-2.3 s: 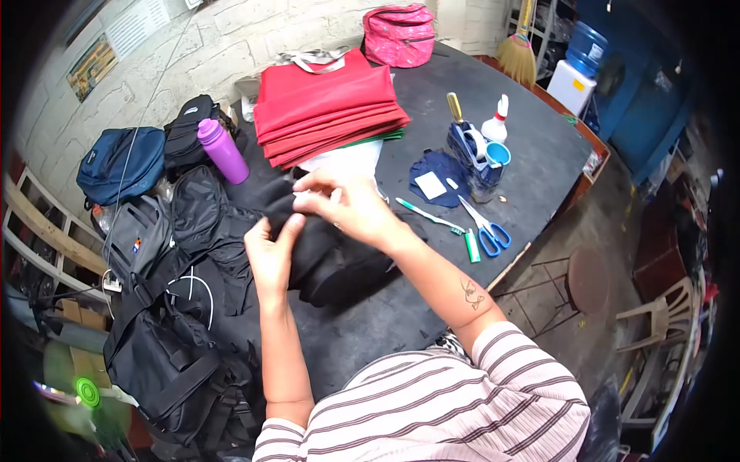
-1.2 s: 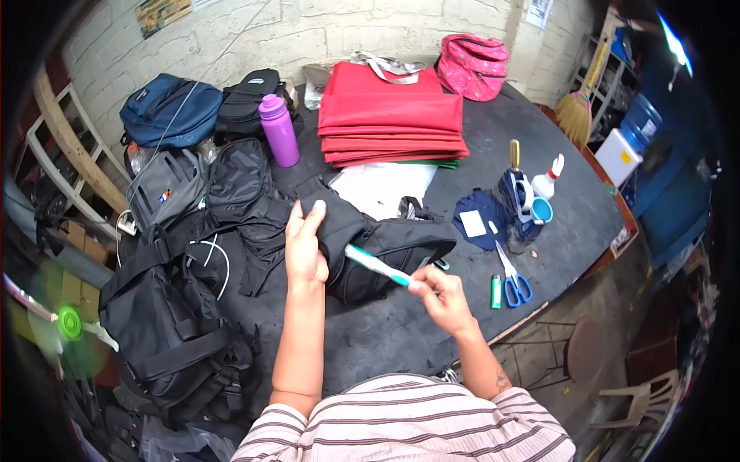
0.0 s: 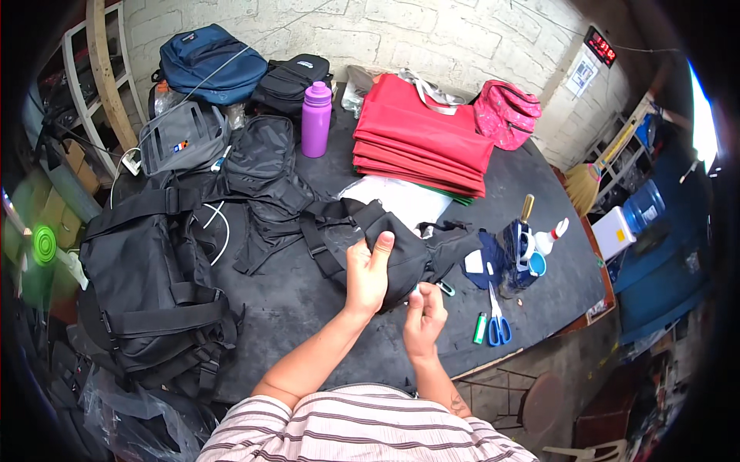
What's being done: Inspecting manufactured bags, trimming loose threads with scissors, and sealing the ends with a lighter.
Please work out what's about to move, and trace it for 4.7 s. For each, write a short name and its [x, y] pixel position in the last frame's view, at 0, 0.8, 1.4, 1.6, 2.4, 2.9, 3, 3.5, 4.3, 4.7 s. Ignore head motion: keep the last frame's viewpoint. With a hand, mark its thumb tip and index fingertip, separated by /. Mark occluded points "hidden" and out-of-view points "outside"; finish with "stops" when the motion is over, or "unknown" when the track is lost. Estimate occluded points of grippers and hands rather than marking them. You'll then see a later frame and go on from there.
black Yamaha waist bag: [393, 254] [392, 279] [394, 279] [394, 275] [402, 281] [390, 291] [395, 295] [395, 261] [438, 257] [404, 263]
green and white toothbrush: [414, 293] [402, 306] [401, 298] [399, 302] [412, 308] [420, 311] [419, 317] [410, 298] [454, 265] [463, 280]
left hand: [388, 231]/[400, 242] [405, 226]/[414, 244] [397, 223]/[403, 233] [399, 223]/[404, 237] [405, 221]/[416, 241] [411, 225]/[414, 244] [417, 230]/[421, 249] [362, 201]/[387, 221] [457, 230]/[444, 226] [409, 183]/[415, 192]
right hand: [417, 288]/[411, 294] [404, 309]/[402, 310] [401, 300]/[400, 303] [393, 302]/[392, 305] [421, 305]/[419, 320] [420, 315]/[424, 313] [414, 317]/[415, 321] [412, 303]/[408, 308] [459, 278]/[447, 284] [465, 292]/[451, 293]

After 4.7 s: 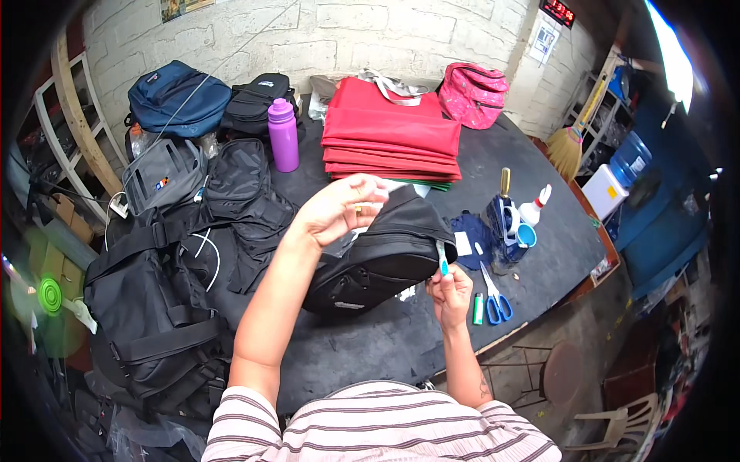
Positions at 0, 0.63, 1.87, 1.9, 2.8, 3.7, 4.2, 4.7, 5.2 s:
black Yamaha waist bag: [379, 256] [382, 252] [386, 262] [389, 262] [385, 271] [390, 273] [370, 246] [375, 254] [394, 255]
green and white toothbrush: [443, 263] hidden hidden hidden [391, 293] [436, 276] [452, 270] [456, 278] [456, 278]
left hand: [367, 179]/[376, 186] [381, 193]/[391, 201] [366, 216]/[350, 253] [368, 215]/[354, 252] [394, 215]/[396, 226] [402, 221]/[401, 227] [349, 166]/[361, 162] [354, 191]/[349, 178] [369, 196]/[368, 179]
right hand: [447, 275]/[434, 279] [414, 262]/[412, 275] [405, 275]/[394, 289] [405, 275]/[394, 286] [396, 299]/[397, 300] [404, 287]/[403, 286] [458, 296]/[457, 297] [428, 245]/[404, 264] [460, 239]/[458, 236]

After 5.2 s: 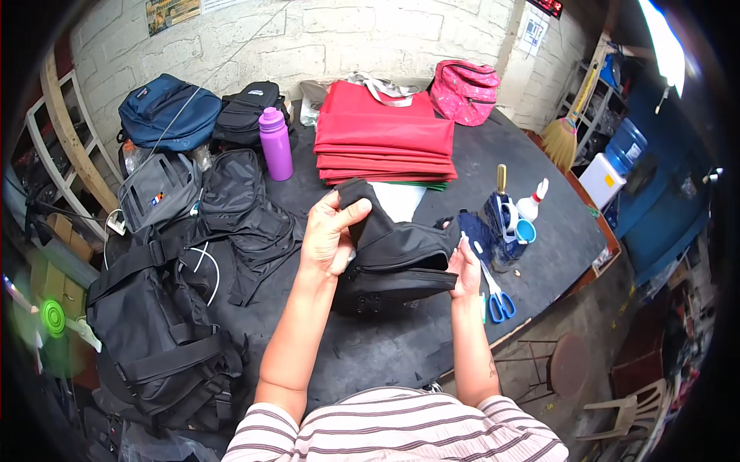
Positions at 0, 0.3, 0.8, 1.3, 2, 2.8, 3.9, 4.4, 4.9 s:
black Yamaha waist bag: [395, 260] [394, 254] [392, 251] [404, 261] [371, 277] [378, 278] [388, 286] [367, 255] [368, 251]
left hand: [367, 204]/[366, 186] [338, 196]/[339, 184] [311, 207]/[309, 195] [302, 237]/[307, 223] [360, 200]/[360, 202] [325, 220]/[338, 209] [314, 208]/[340, 207] [291, 215]/[311, 207] [282, 217]/[297, 212]
right hand: [462, 241]/[460, 237] [466, 234]/[460, 229] [473, 228]/[472, 214] [485, 204]/[485, 203] [399, 267]/[407, 261] [437, 259]/[421, 253] [405, 287]/[403, 232] [429, 264]/[436, 227] [438, 250]/[448, 231]

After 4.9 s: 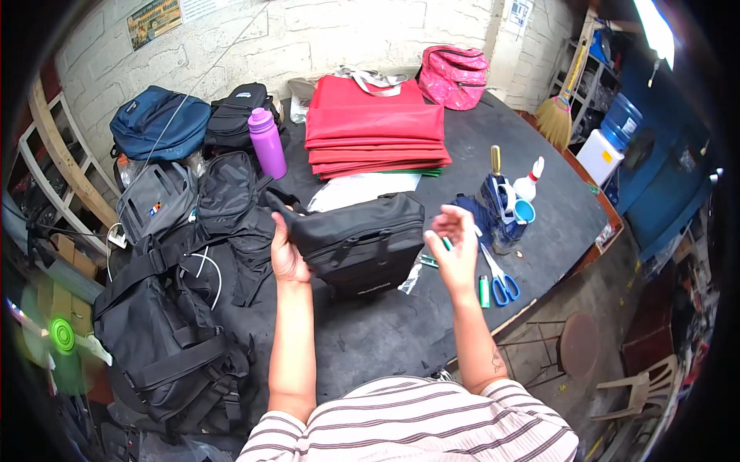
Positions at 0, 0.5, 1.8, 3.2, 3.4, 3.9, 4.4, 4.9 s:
black Yamaha waist bag: [361, 243] [359, 240] [362, 259] [376, 278] [376, 270] [356, 255] [361, 245] [372, 229]
left hand: [273, 216]/[287, 210] [308, 215]/[316, 201] [278, 235]/[298, 244] [299, 240]/[311, 233] [295, 219]/[309, 212] [263, 214]/[270, 198] [269, 208]/[275, 200] [285, 174]/[297, 168]
right hand: [430, 235]/[439, 215] [409, 246]/[414, 242] [430, 239]/[423, 248] [432, 251]/[429, 250] [441, 234]/[422, 229] [430, 216]/[414, 214] [444, 190]/[433, 186] [455, 174]/[443, 170]

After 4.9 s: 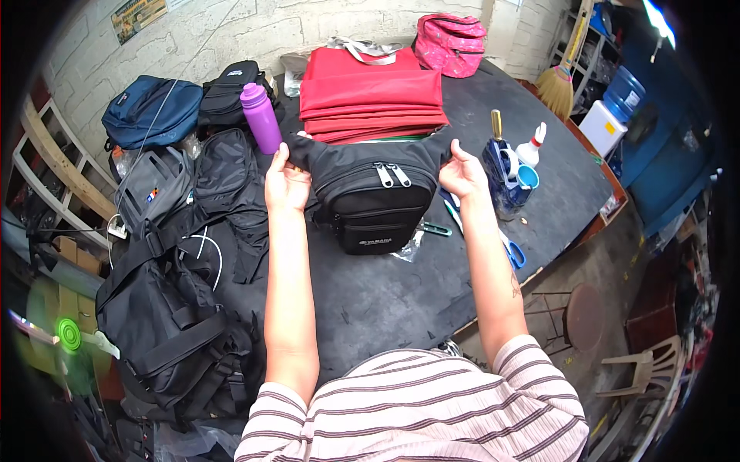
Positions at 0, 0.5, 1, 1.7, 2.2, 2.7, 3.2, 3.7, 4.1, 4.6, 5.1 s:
black Yamaha waist bag: [372, 196] [380, 192] [363, 205] [383, 267] [398, 287] [392, 279] [375, 264] [374, 271] [376, 287] [383, 289] [387, 292]
left hand: [280, 145]/[291, 138] [277, 142]/[290, 140] [386, 120]/[392, 122] [317, 201]/[314, 184] [371, 223]/[358, 177] [373, 215]/[364, 178] [285, 202]/[291, 194] [293, 208]/[295, 196] [324, 217]/[312, 191] [338, 214]/[326, 188] [341, 210]/[325, 183]
right hand: [456, 138]/[444, 134] [460, 140]/[447, 135] [392, 158]/[438, 111] [465, 195]/[477, 167] [361, 245]/[366, 209] [401, 222]/[408, 197] [619, 90]/[613, 91] [543, 100]/[543, 84] [350, 241]/[348, 200] [350, 249]/[348, 195] [365, 241]/[369, 185]

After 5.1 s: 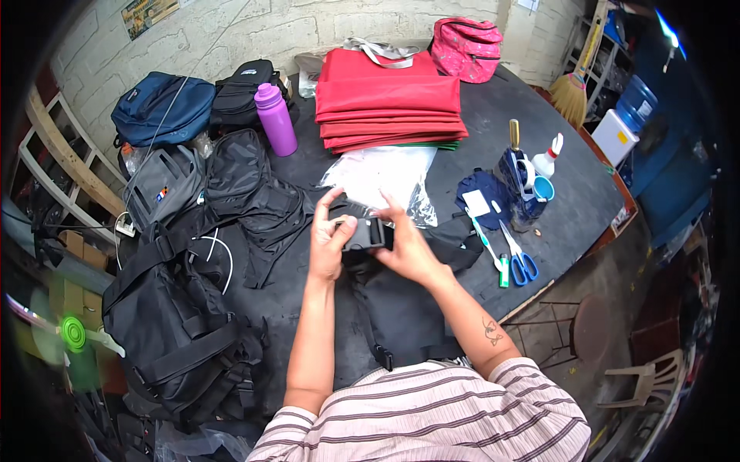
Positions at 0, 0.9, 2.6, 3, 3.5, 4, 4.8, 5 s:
black Yamaha waist bag: [401, 303] [379, 287] [385, 278] [387, 275] [398, 289] [399, 294] stops
green lighter: [503, 271] [503, 271] [503, 271] [508, 256] [436, 216] [423, 219] [417, 222] [417, 221]
left hand: [358, 219]/[341, 190] [265, 235]/[266, 221] [377, 164]/[384, 173] [376, 171]/[376, 184] [401, 179]/[402, 191] [388, 183]/[399, 189] [383, 186]/[389, 193] [384, 187]/[390, 194]
right hand: [380, 250]/[387, 193] [461, 213]/[473, 209] [504, 264]/[516, 259] [504, 260]/[514, 255] [412, 209]/[427, 206] [402, 215]/[417, 208] [397, 217]/[413, 211] [397, 218]/[413, 211]

